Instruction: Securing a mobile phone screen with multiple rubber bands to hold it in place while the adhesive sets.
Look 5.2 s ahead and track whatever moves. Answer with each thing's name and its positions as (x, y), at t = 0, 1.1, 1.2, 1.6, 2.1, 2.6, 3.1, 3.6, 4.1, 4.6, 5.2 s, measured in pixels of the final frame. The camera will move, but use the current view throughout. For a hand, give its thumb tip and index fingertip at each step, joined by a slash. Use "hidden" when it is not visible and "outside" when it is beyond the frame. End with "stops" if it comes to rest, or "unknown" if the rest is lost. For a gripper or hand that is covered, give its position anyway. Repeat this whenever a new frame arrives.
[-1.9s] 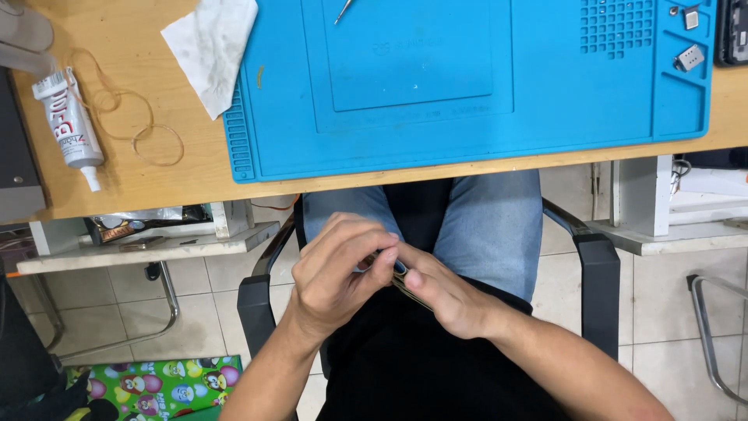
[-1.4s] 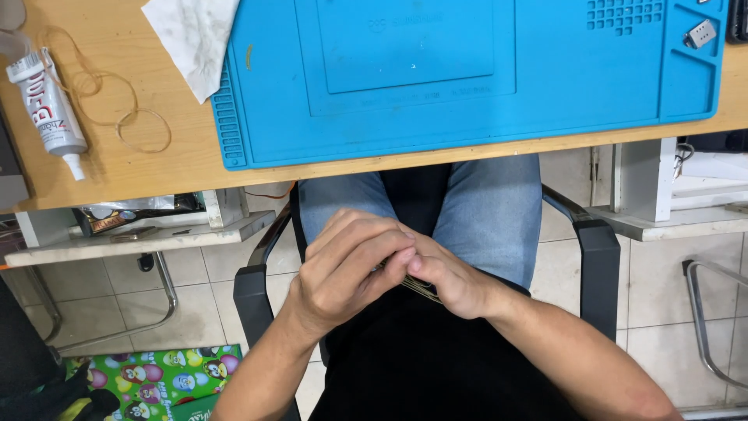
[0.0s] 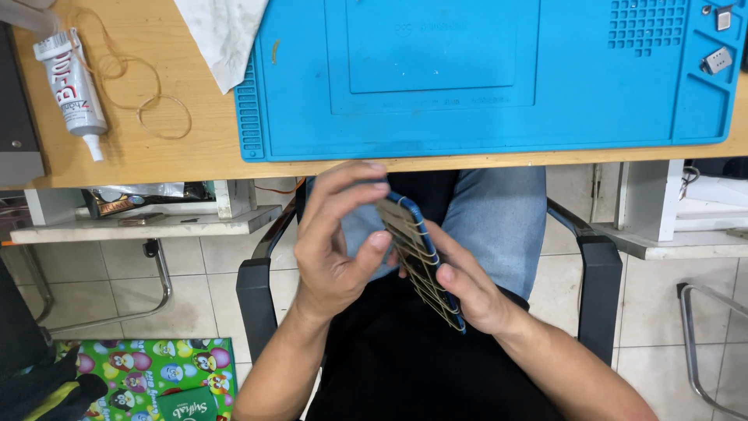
blue phone wrapped in rubber bands: (421, 260) (497, 229) (502, 239) (512, 252) (508, 241) (472, 274) (473, 260) (479, 271) (482, 267) (482, 242) (546, 228)
left hand: (386, 226)/(387, 188) (417, 281)/(423, 245) (421, 288)/(429, 252) (435, 308)/(431, 254) (449, 251)/(444, 230) (439, 239)/(419, 264) (439, 286)/(434, 249) (445, 299)/(449, 259) (429, 293)/(429, 238) (426, 275)/(425, 217) (467, 267)/(467, 230)
right hand: (439, 268)/(407, 215) (542, 265)/(559, 194) (567, 258)/(551, 190) (577, 246)/(541, 218) (485, 262)/(490, 260) (472, 269)/(500, 285) (489, 255)/(484, 220) (507, 254)/(493, 217) (529, 256)/(503, 212) (558, 257)/(505, 160) (561, 242)/(569, 162)

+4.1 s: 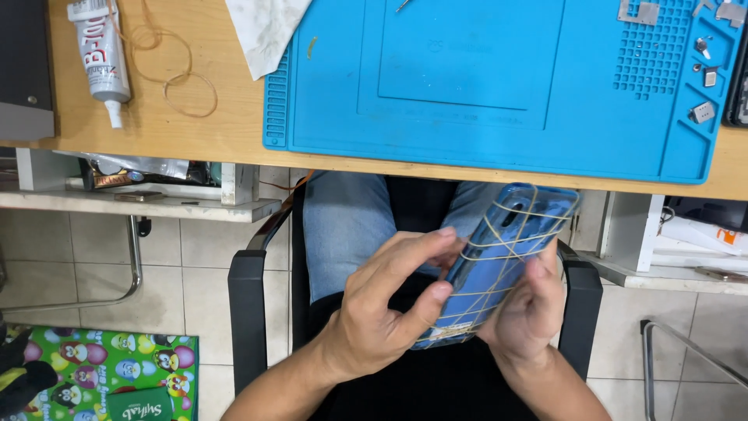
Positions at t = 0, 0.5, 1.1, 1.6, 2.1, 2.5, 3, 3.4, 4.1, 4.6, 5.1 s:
blue phone wrapped in rubber bands: (493, 267) (491, 245) (555, 236) (606, 270) (598, 260) (603, 257) (627, 252) (667, 255) (655, 258) (565, 300) (568, 314)
left hand: (445, 284)/(449, 233) (434, 272)/(435, 220) (481, 265)/(485, 230) (519, 291)/(526, 270) (505, 279)/(506, 255) (476, 265)/(482, 274) (504, 320)/(494, 261) (515, 315)/(516, 295) (574, 341)/(606, 319) (575, 327)/(584, 243) (570, 324)/(569, 295)
right hand: (535, 261)/(513, 220) (565, 262)/(519, 172) (565, 252)/(577, 180) (596, 282)/(601, 256) (625, 285)/(636, 225) (667, 261)/(672, 175) (732, 258)/(666, 175) outside/(682, 174) (743, 314)/(663, 183) (613, 297)/(498, 254) (610, 349)/(564, 286)

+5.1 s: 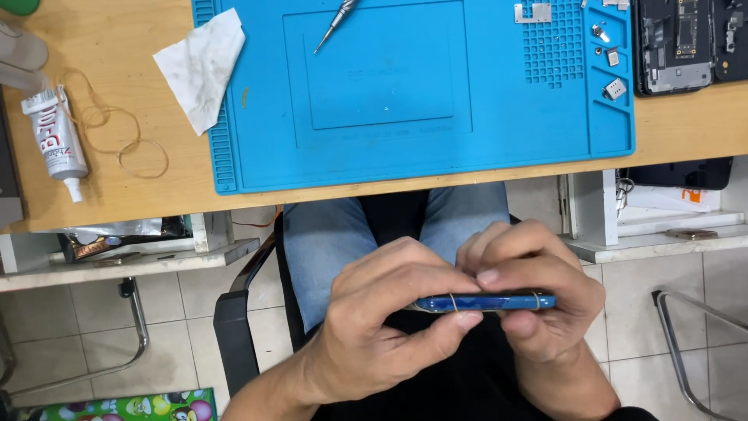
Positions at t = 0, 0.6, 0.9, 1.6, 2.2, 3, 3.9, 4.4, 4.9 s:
blue phone wrapped in rubber bands: (483, 303) (457, 286) (455, 290) (436, 285) (430, 282) (432, 276) (421, 279) (426, 258) (425, 294)
left hand: (478, 313)/(476, 286) (447, 274)/(443, 247) (445, 260)/(452, 214) (440, 244)/(457, 211) (433, 233)/(449, 198) (435, 218)/(442, 193) (425, 200)/(430, 209) (403, 235)/(403, 201) (411, 276)/(414, 248)
right hand: (523, 329)/(486, 278) (490, 298)/(448, 248) (461, 282)/(458, 287) (430, 270)/(452, 281) (432, 278)/(428, 273) (434, 288)/(423, 264) (420, 311)/(407, 248) (431, 285)/(427, 230) (471, 259)/(459, 234)

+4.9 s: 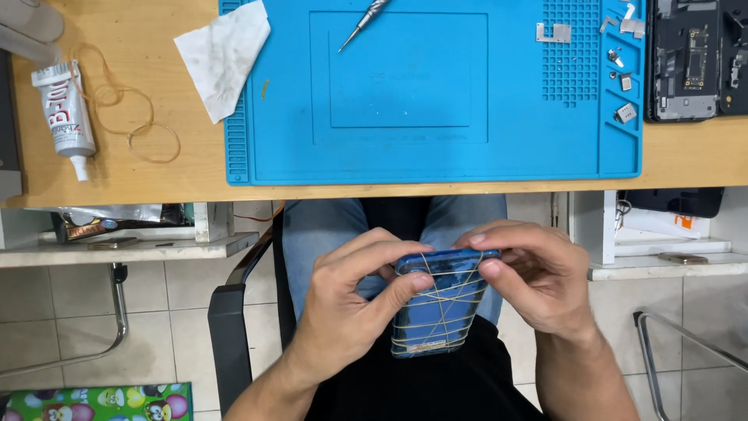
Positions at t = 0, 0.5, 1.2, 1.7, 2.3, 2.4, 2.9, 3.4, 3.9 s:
blue phone wrapped in rubber bands: (439, 298) (462, 288) (469, 291) (463, 283) (456, 279) (456, 283) (465, 276) (539, 282) (545, 278)
left hand: (429, 279)/(432, 251) (452, 297)/(454, 275) (466, 296)/(465, 278) (453, 276)/(458, 261) (454, 271)/(450, 259) (434, 266)/(452, 259) (462, 268)/(458, 256) (524, 254)/(524, 252) (541, 277)/(536, 260)
right hand: (485, 266)/(474, 241) (481, 285)/(476, 270) (481, 299)/(476, 273) (462, 285)/(472, 258) (458, 281)/(468, 255) (457, 281)/(468, 255) (463, 277)/(472, 253) (517, 274)/(525, 250) (529, 287)/(538, 261)

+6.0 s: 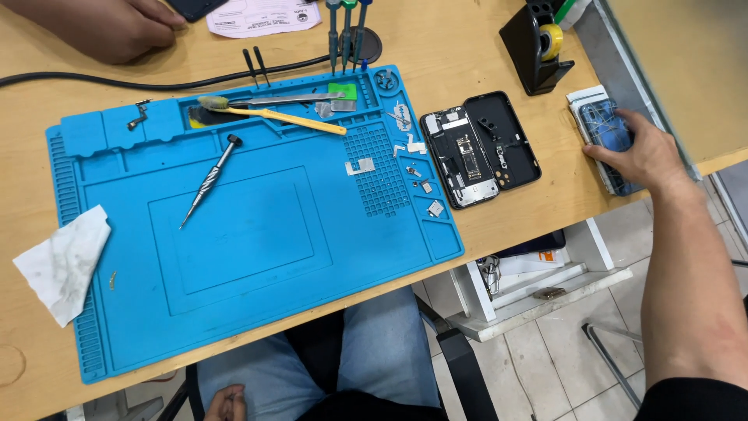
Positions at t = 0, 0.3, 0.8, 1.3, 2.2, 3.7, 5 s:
blue phone wrapped in rubber bands: (609, 143) (608, 146) (574, 130) hidden hidden hidden hidden
left hand: (241, 390)/(246, 391) (239, 386)/(243, 387) (230, 392)/(231, 377) outside outside outside outside

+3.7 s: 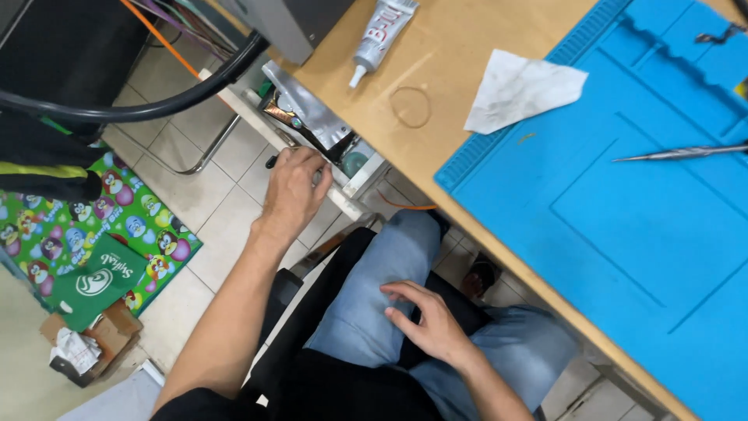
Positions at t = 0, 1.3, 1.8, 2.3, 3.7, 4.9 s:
white desk drawer: (284, 146) (250, 197) (234, 193) stops
black and silver Cotton Bacon pouch: (304, 111) (263, 154) (279, 111) (246, 142) (199, 143) (199, 143)
left hand: (328, 167)/(329, 170) (200, 127)/(196, 119) (179, 127)/(176, 104) (247, 189)/(249, 149) (291, 199)/(304, 189) (318, 123)/(327, 118)
right hand: (385, 309)/(380, 291) (272, 164)/(273, 124) (277, 111)/(287, 106) (275, 166)/(267, 128) (308, 200)/(309, 195) (303, 197)/(298, 175)

